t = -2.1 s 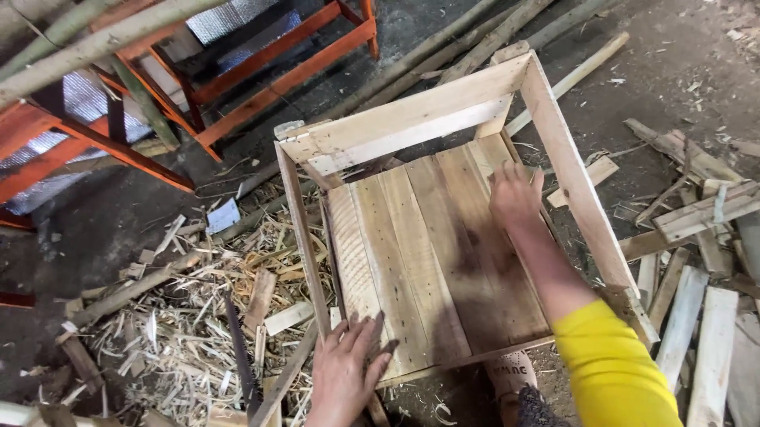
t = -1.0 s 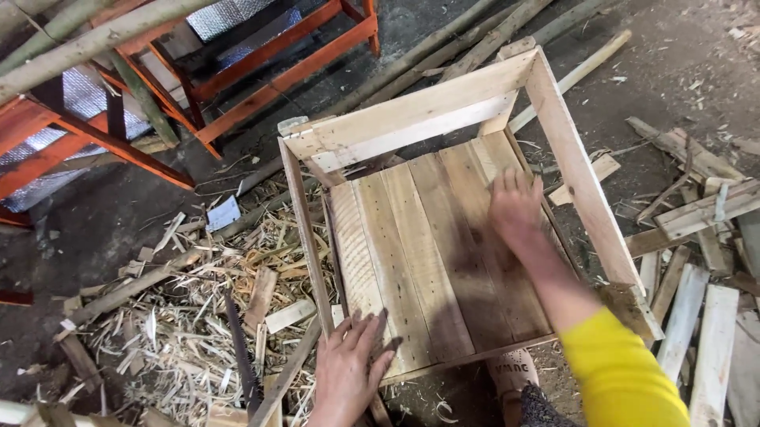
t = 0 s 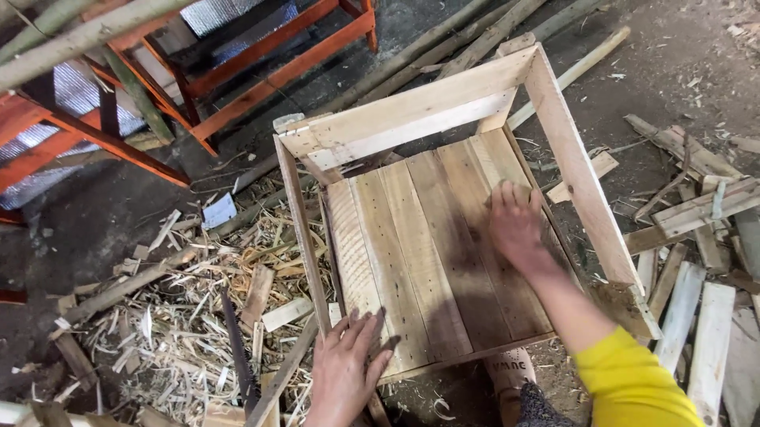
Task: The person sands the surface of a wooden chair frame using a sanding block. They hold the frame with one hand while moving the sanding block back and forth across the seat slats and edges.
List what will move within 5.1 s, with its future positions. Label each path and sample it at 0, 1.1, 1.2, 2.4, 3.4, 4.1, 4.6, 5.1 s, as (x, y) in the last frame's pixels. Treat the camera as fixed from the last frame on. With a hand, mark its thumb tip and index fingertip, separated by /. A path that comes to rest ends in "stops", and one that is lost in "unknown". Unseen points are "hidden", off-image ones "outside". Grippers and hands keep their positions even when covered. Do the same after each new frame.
small brown sanding block: (511, 193) (488, 198) (479, 184) (431, 214) (434, 213) (433, 194) (417, 216) (416, 212)
right hand: (492, 205)/(501, 182) (497, 220)/(466, 185) (471, 199)/(463, 178) (428, 238)/(411, 210) (429, 218)/(423, 206) (437, 204)/(432, 188) (413, 231)/(413, 217) (413, 223)/(406, 208)

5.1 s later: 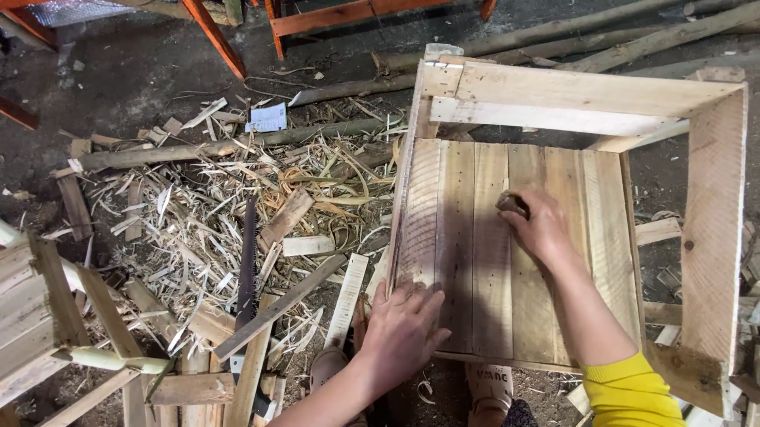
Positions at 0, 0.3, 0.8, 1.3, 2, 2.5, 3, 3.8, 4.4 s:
small brown sanding block: (513, 204) (503, 206) (500, 211) (497, 205) (499, 201) (497, 201) (497, 197) (498, 209) (506, 191)
left hand: (449, 331)/(440, 291) (448, 332)/(438, 293) (448, 332)/(437, 291) (447, 336)/(438, 297) (445, 333)/(443, 295) (431, 337)/(430, 326) (431, 340)/(430, 333) (429, 337)/(429, 334) (425, 334)/(428, 332)
right hand: (505, 213)/(505, 196) (502, 210)/(501, 202) (505, 208)/(496, 208) (495, 198)/(499, 216) (491, 199)/(500, 199) (499, 199)/(501, 206) (490, 192)/(500, 199) (499, 206)/(502, 209) (516, 185)/(516, 204)

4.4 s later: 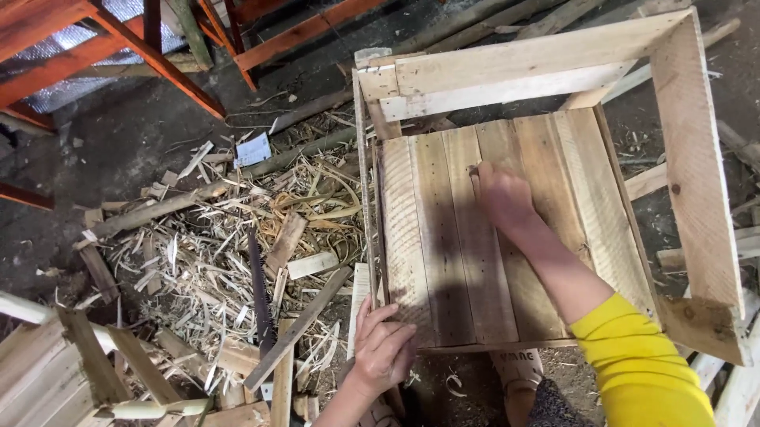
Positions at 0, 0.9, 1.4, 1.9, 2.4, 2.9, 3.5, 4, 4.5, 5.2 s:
small brown sanding block: (476, 173) (474, 158) (463, 161) (467, 158) (467, 163) (470, 163) (467, 149) (468, 148) (471, 154) (468, 130)
left hand: (412, 334)/(414, 332) (410, 339)/(410, 330) (408, 339)/(406, 333) (401, 341)/(398, 336) (401, 341)/(399, 337) (409, 343)/(404, 337) (409, 342)/(409, 335) stops
right hand: (485, 165)/(489, 184) (473, 159)/(482, 158) (462, 162)/(466, 164) (466, 159)/(477, 166) (467, 164)/(477, 168) (470, 164)/(481, 169) (464, 150)/(474, 153) (467, 147)/(476, 153) (468, 152)/(477, 163) (468, 132)/(477, 139)

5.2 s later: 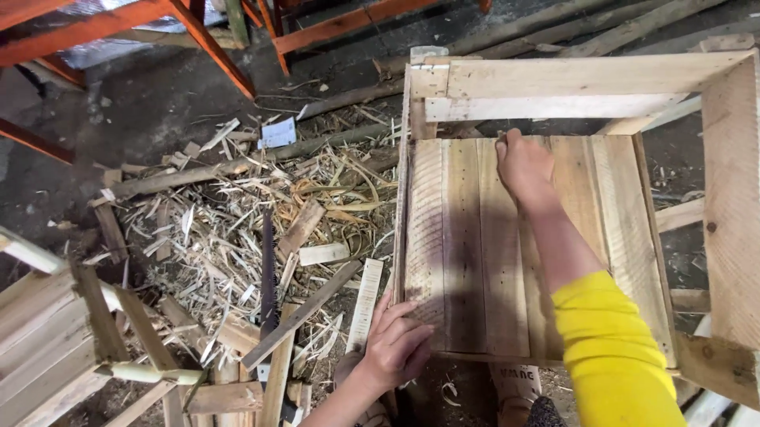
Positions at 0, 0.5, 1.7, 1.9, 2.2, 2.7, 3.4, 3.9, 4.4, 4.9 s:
small brown sanding block: (503, 140) (501, 139) (515, 164) (541, 175) (555, 181) (520, 201) (510, 172) stops
right hand: (504, 143)/(512, 150) (497, 143)/(508, 148) (512, 163)/(509, 164) (545, 161)/(536, 166) (562, 168)/(544, 172) (517, 205)/(528, 213) (509, 179)/(517, 178) stops

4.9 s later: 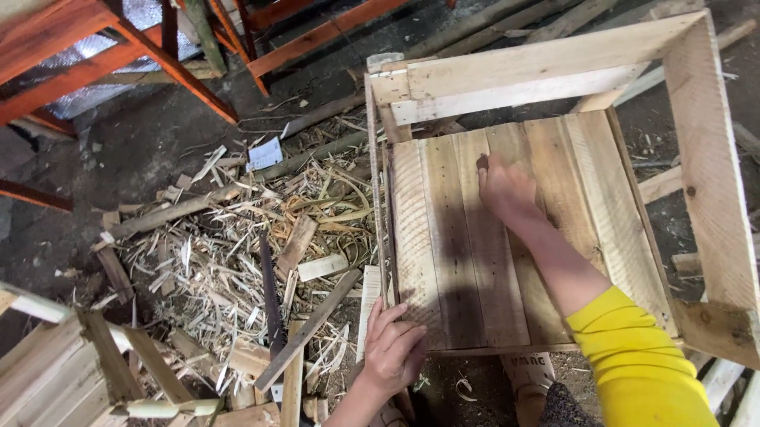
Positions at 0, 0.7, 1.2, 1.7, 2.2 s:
small brown sanding block: (483, 164) (486, 189) (491, 192) (508, 199) (494, 188)
right hand: (483, 171)/(494, 167) (486, 181)/(500, 195) (491, 191)/(501, 190) (506, 201)/(519, 209) (498, 187)/(507, 203)

